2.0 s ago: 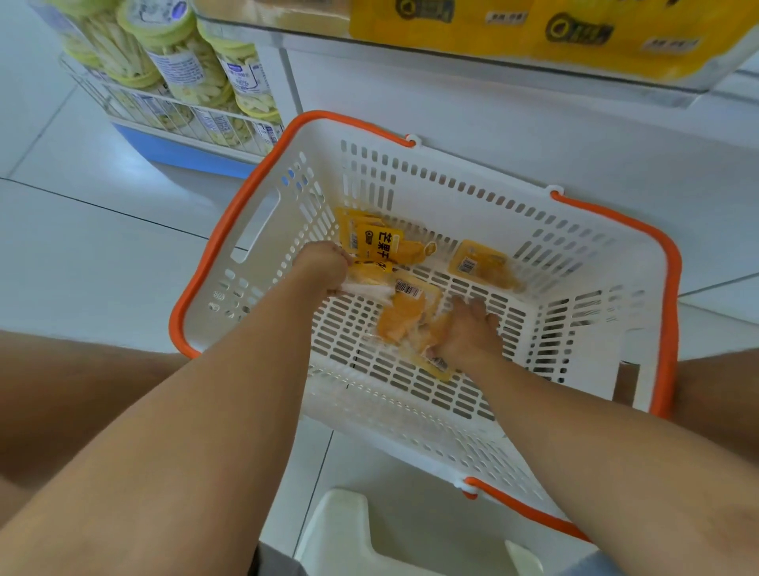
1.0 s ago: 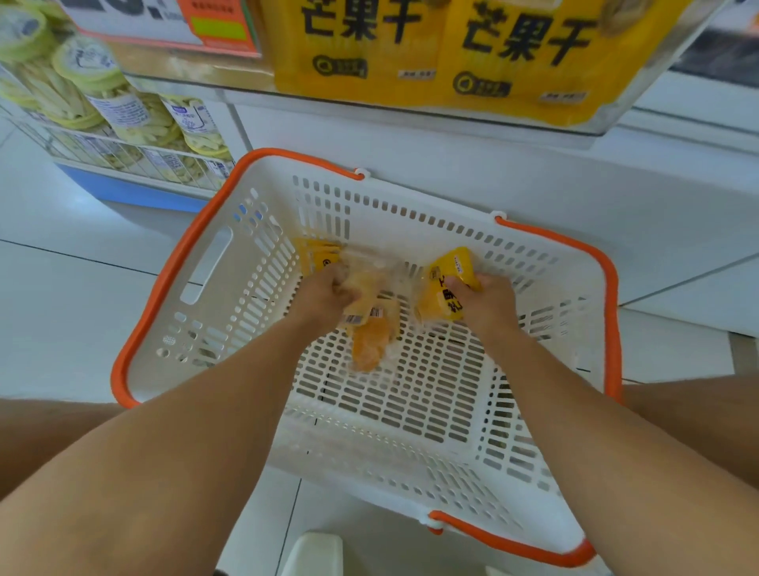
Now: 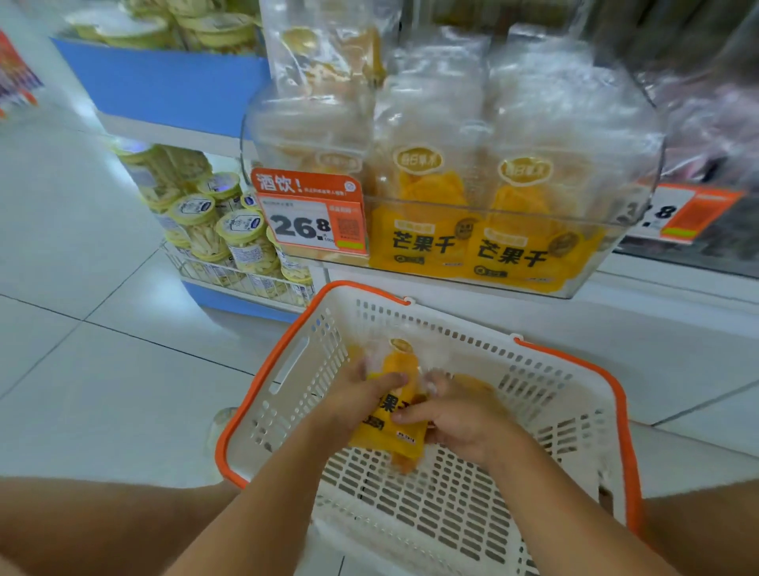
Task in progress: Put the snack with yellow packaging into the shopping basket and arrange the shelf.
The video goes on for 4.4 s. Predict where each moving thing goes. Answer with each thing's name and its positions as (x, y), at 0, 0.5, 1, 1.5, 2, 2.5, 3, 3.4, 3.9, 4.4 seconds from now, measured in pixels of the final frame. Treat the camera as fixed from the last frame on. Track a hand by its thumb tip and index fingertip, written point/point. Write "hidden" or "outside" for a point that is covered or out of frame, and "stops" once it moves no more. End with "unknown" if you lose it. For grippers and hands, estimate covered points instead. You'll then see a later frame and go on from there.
yellow dried mango packet: (370, 410) (292, 146) hidden hidden hidden hidden hidden hidden hidden hidden
yellow dried mango packet: (398, 395) (381, 46) outside (316, 58) (314, 75) stops
bunch of yellow dried mango packets: (381, 366) (381, 366) (381, 366) (381, 366) (381, 366) (381, 366) (381, 366) (381, 366) (381, 366) (404, 389)
yellow dried mango packet: (403, 463) (403, 463) (403, 463) (403, 463) (403, 463) (403, 463) (403, 463) (403, 463) (403, 463) (411, 410)
left hand: (410, 373)/(390, 360) (409, 66)/(392, 23) outside/(277, 30) (313, 48)/(303, 21) (320, 84)/(308, 43) (312, 35)/(320, 35) (316, 36)/(308, 8) (250, 7)/outside (370, 414)/(354, 380) (397, 389)/(384, 361)
right hand: (392, 424)/(405, 380) (321, 166)/(336, 89) outside (317, 63)/(331, 0) outside outside/(335, 47) (336, 46)/(340, 10) outside (417, 449)/(439, 428) (392, 440)/(442, 407)

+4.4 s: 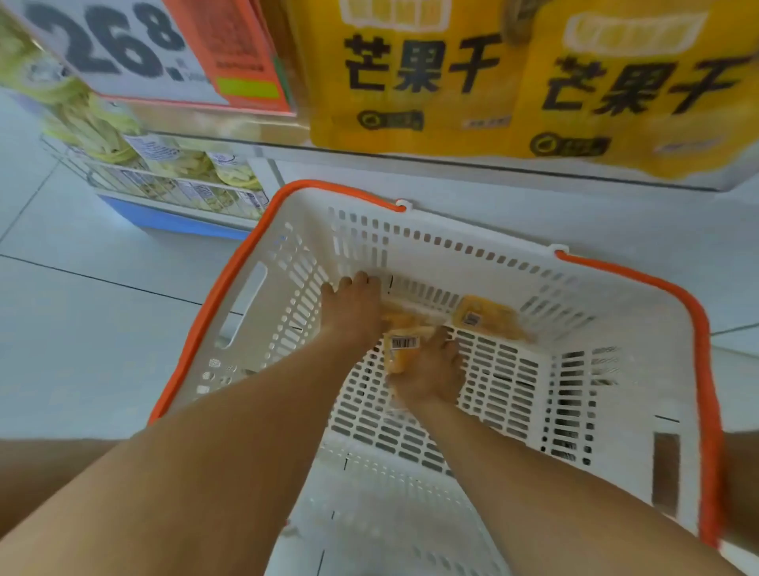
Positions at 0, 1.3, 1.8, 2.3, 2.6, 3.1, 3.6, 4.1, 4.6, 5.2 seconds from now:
bunch of yellow dried mango packets: (397, 318) (383, 356) (378, 363) (394, 370) (392, 370) (394, 322) (342, 311) (360, 327) (173, 287) hidden
yellow dried mango packet: (406, 353) (451, 360) (412, 425) (423, 427) (430, 439) (465, 384) (507, 428) hidden hidden hidden
left hand: (388, 319)/(371, 286) (359, 363)/(370, 357) (357, 327)/(374, 367) (384, 367)/(383, 372) (395, 398)/(399, 383) (419, 349)/(418, 331) (370, 301)/(369, 304) (344, 231)/(394, 283) unknown
right hand: (386, 375)/(443, 333) (449, 329)/(445, 342) (406, 387)/(393, 377) (423, 352)/(421, 360) (407, 384)/(408, 360) (409, 310)/(412, 297) (488, 267)/(470, 288) (373, 236)/(352, 239) unknown

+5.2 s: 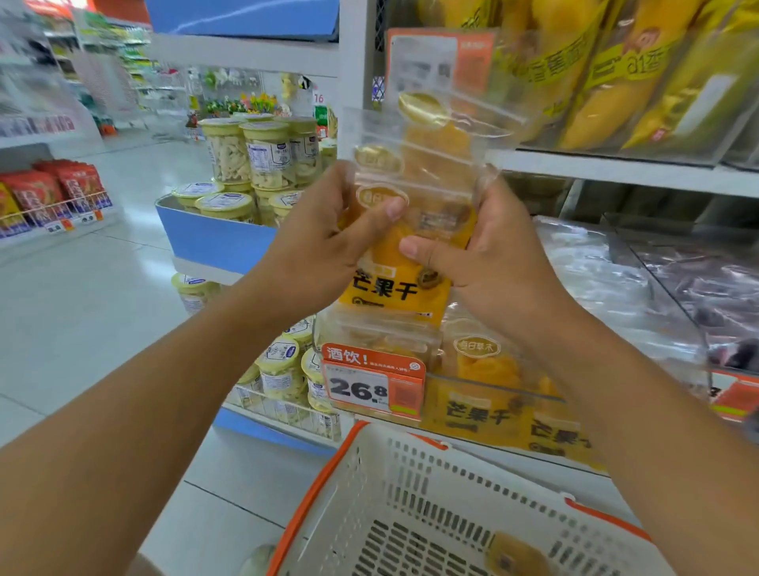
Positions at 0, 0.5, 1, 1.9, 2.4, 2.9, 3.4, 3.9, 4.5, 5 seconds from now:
bunch of yellow dried mango packets: (401, 232) (386, 260) (388, 262) (388, 277) (392, 274) (387, 259) (378, 267) (377, 272) (399, 223) (380, 264)
left hand: (400, 198)/(379, 194) (365, 256)/(331, 302) (380, 250)/(371, 238) (361, 244)/(380, 262) (385, 250)/(390, 236) (385, 282)/(375, 250) (391, 216)/(332, 177) (344, 220)/(347, 188) (327, 322)/(321, 292) (337, 285)/(333, 292)
right hand: (403, 244)/(431, 174) (382, 224)/(422, 237) (386, 230)/(441, 163) (371, 262)/(383, 236) (393, 292)/(452, 266) (394, 287)/(424, 259) (389, 209)/(422, 174) (377, 256)/(391, 253) (409, 222)/(411, 229) (394, 274)/(401, 281)

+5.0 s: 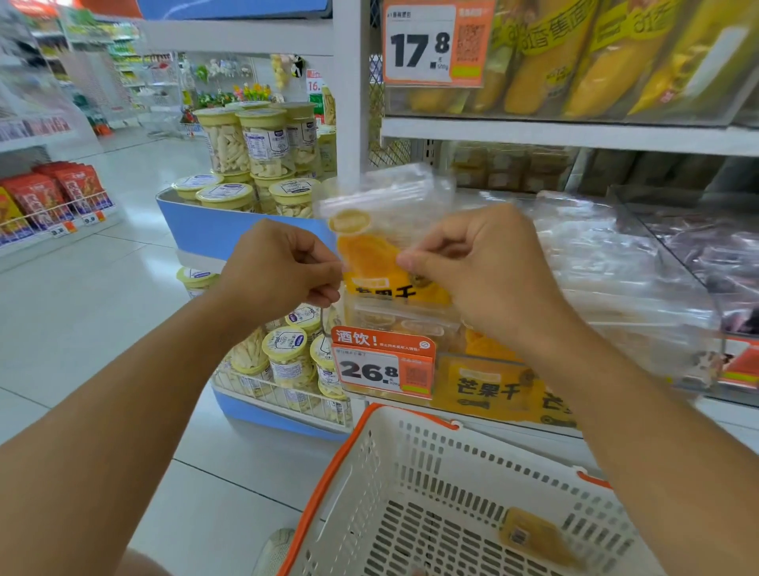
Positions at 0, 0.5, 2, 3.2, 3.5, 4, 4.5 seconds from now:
bunch of yellow dried mango packets: (385, 243) (383, 249) (346, 288) stops
yellow dried mango packet: outside outside outside (441, 535) outside outside outside
yellow dried mango packet: (538, 537) (538, 537) hidden (521, 549) outside (472, 546) outside
left hand: (343, 268)/(340, 275) (374, 278)/(332, 276) (483, 573)/(420, 565) (409, 542)/(415, 540) outside outside outside
right hand: (400, 253)/(407, 260) (393, 254)/(424, 262) (459, 475)/(474, 504) (538, 564)/(533, 575) outside (480, 545)/(475, 551) outside/(509, 569)

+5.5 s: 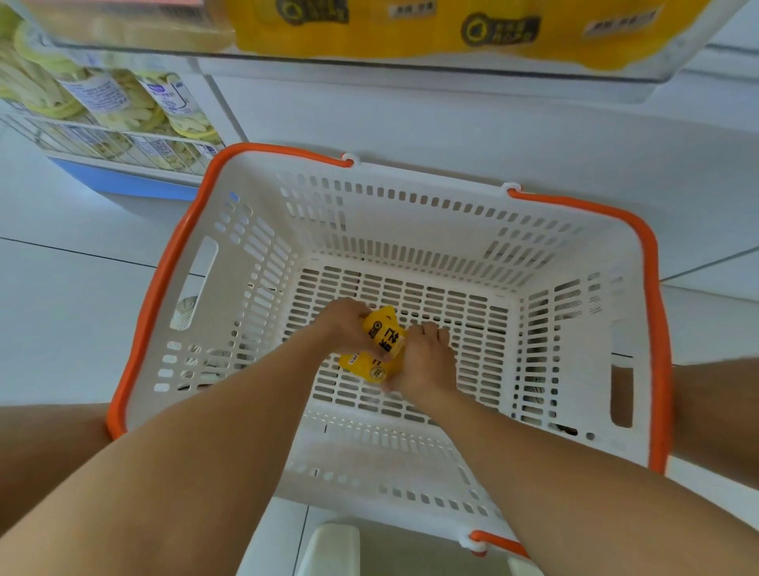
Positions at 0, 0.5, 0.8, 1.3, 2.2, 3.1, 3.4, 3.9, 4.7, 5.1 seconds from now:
yellow dried mango packet: (363, 362) (362, 283) hidden hidden hidden hidden hidden hidden hidden hidden
yellow dried mango packet: (385, 335) (395, 237) hidden hidden hidden hidden hidden hidden hidden hidden
left hand: (389, 362)/(376, 331) (389, 263)/(395, 228) unknown
right hand: (378, 386)/(408, 341) (431, 289)/(422, 280) unknown

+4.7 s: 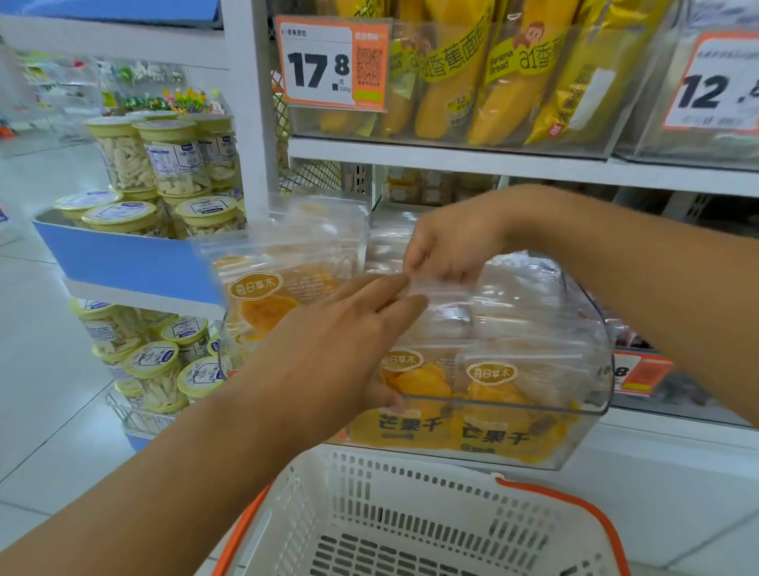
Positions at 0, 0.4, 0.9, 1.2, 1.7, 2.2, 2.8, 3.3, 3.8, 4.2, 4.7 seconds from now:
bunch of yellow dried mango packets: (279, 297) (279, 297) (279, 297) (279, 297) (279, 297) (279, 297) (313, 228) (306, 211) (294, 217) (304, 212) (300, 220)
clear plastic bin of mango packets: (427, 362) (427, 362) (427, 362) (415, 357) (414, 336) (418, 295) (421, 301) stops
left hand: (413, 407)/(430, 292) (432, 371)/(397, 298) (429, 382)/(381, 340) (377, 409)/(363, 404) (341, 357)/(351, 360) (370, 299)/(389, 285) (307, 240)/(283, 235) (320, 244)/(315, 220) (295, 235)/(278, 201) (318, 246)/(293, 228) (287, 248)/(290, 250)
right hand: (419, 280)/(414, 298) (419, 314)/(431, 312) (415, 230)/(424, 245) (503, 501)/(482, 440) (433, 374)/(445, 391) (434, 323)/(449, 331) (316, 240)/(342, 209) (334, 221)/(352, 216) (326, 230)/(372, 198) (324, 235)/(391, 186) (336, 229)/(369, 204)

